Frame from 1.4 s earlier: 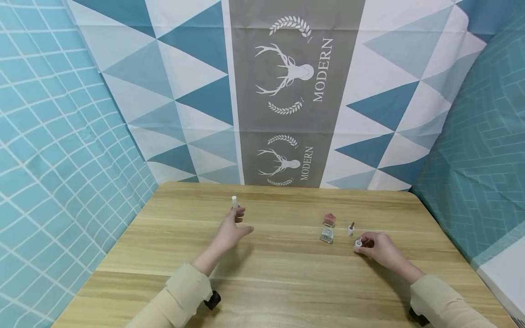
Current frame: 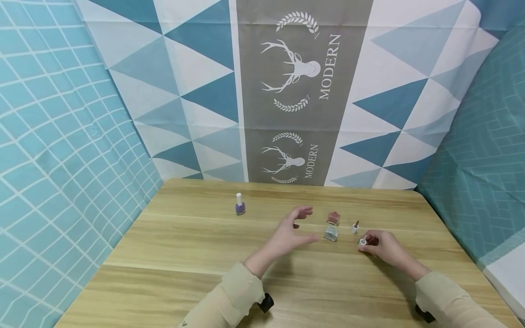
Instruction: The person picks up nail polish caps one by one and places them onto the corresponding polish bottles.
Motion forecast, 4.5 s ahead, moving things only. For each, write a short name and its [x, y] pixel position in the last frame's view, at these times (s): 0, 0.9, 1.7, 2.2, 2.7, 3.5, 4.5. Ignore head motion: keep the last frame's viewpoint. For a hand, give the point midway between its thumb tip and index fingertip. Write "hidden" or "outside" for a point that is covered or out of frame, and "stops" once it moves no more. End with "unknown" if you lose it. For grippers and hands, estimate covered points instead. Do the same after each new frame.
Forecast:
clear glass nail polish bottle: [331, 233] [331, 233] [331, 232] [332, 232] [332, 233] [330, 234] [319, 226]
white nail polish cap with clear brush: [363, 242] [362, 242] [362, 242] [362, 241] [362, 242] [361, 239] [362, 225]
left hand: [313, 223] [329, 225] [330, 233] [330, 234] [329, 234] [327, 236] [317, 227]
right hand: [358, 247] [358, 247] [358, 247] [358, 248] [358, 247] [358, 245] [357, 231]

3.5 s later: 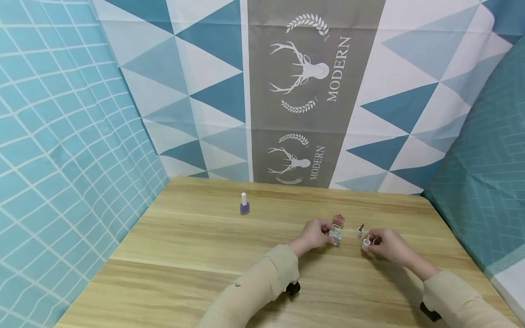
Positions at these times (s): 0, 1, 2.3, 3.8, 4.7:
clear glass nail polish bottle: [335, 236] [324, 228] [312, 223] [295, 221] [298, 230]
white nail polish cap with clear brush: [366, 242] [367, 228] [362, 209] [340, 201] [331, 211]
left hand: [332, 238] [321, 228] [309, 223] [290, 222] [294, 231]
right hand: [363, 248] [362, 234] [356, 216] [339, 206] [329, 214]

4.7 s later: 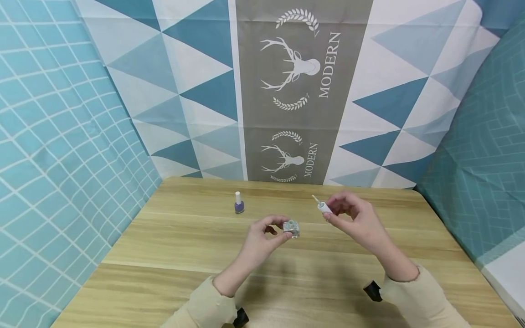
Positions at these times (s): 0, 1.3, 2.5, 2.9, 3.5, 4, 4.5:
clear glass nail polish bottle: [291, 229] [297, 234] [298, 236] [299, 237] [300, 237] stops
white nail polish cap with clear brush: [324, 209] [321, 218] [318, 219] [317, 221] [313, 225] stops
left hand: [287, 230] [294, 234] [295, 235] [295, 235] [297, 237] stops
right hand: [322, 212] [317, 221] [314, 223] [312, 225] [309, 228] [306, 226] [305, 223]

